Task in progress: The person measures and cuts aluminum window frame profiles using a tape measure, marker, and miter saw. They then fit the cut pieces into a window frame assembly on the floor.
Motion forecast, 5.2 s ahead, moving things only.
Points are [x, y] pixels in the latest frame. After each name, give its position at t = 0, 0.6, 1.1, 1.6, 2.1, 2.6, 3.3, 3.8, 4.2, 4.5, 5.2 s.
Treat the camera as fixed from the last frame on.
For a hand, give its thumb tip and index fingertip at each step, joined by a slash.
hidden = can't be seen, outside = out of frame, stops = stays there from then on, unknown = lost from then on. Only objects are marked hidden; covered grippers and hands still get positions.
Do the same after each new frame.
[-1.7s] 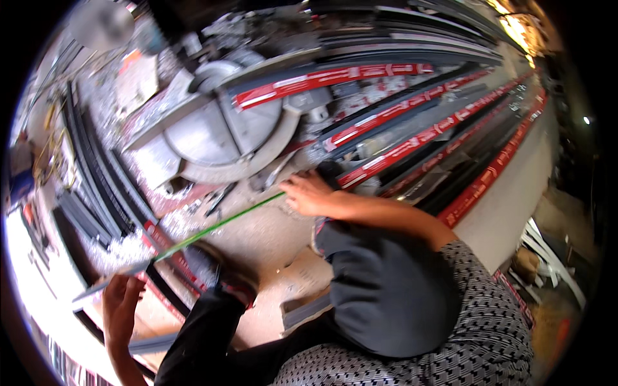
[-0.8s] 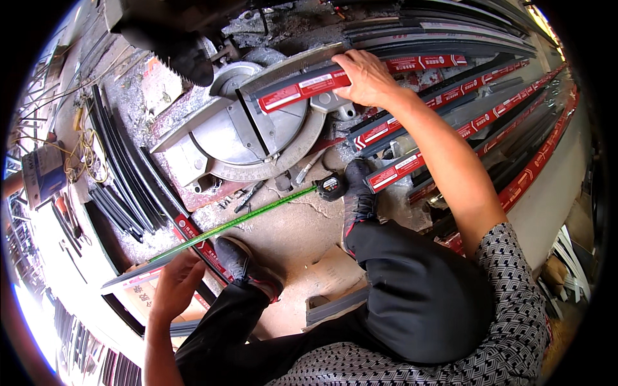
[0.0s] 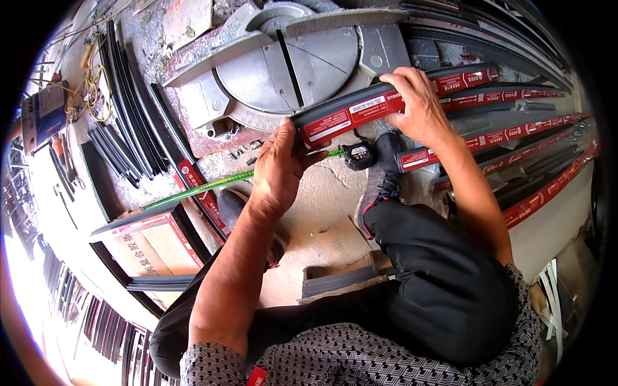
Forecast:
dark gray aluminum profile with red label film: [379, 101] [381, 112] [389, 117] [393, 117] [394, 117] [390, 117] [388, 118] [390, 116] [380, 110] [344, 93] [319, 86]
left hand: [282, 119]/[310, 122] [286, 130]/[321, 130] [297, 140]/[331, 136] [301, 138]/[335, 137] [303, 139]/[338, 139] [301, 137]/[339, 135] [297, 138]/[336, 134] [333, 141]/[342, 142] [313, 135]/[325, 127] [234, 131]/[246, 125] [153, 148]/[160, 146]
right hand: [385, 113]/[386, 76] [439, 83]/[429, 100] [431, 79]/[431, 89] [434, 79]/[432, 92] [433, 79]/[432, 91] [432, 80]/[428, 91] [432, 81]/[431, 91] [434, 83]/[432, 90] [437, 80]/[429, 79] [452, 65]/[444, 62] [369, 69]/[362, 72]

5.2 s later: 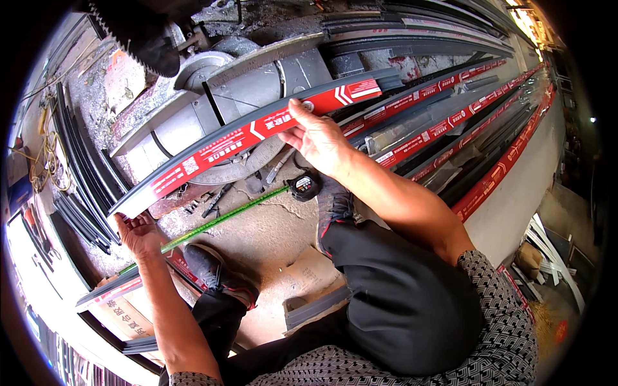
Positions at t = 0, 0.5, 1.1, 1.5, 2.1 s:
dark gray aluminum profile with red label film: [253, 128] [232, 135] [223, 123] [222, 124] [184, 150]
black tape measure with green blade: [241, 209] [241, 209] [239, 211] [236, 213] [184, 220]
left hand: [115, 215]/[121, 212] [119, 202]/[123, 204] [109, 196]/[114, 198] [108, 198]/[120, 197] [192, 177]/[188, 175]
right hand: [294, 102]/[289, 106] [263, 113]/[255, 122] [300, 207]/[297, 177] [303, 203]/[294, 178] [321, 187]/[310, 163]

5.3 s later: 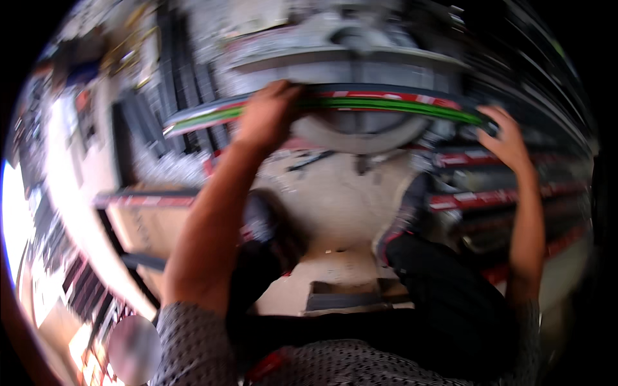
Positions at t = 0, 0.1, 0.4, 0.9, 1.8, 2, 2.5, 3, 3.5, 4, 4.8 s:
dark gray aluminum profile with red label film: [323, 93] [347, 90] [364, 89] [366, 90] [378, 94] [378, 94] [379, 94] [380, 94] [375, 93] [340, 92] [341, 90]
black tape measure with green blade: [338, 103] [358, 103] [377, 103] [378, 103] [379, 100] [380, 100] [380, 101] [381, 100] [375, 101] [344, 100] [347, 101]
left hand: [306, 110]/[306, 91] [299, 110]/[303, 88] [293, 110]/[297, 85] [289, 109]/[295, 83] [290, 108]/[294, 83] [290, 108]/[294, 83] [290, 108]/[294, 83] [289, 108]/[292, 83] [259, 115]/[260, 88] [230, 123]/[242, 87] [220, 117]/[225, 94]
right hand: [485, 131]/[483, 111] [481, 132]/[480, 111] [480, 131]/[481, 112] [474, 120]/[482, 111] [465, 113]/[481, 108] stops

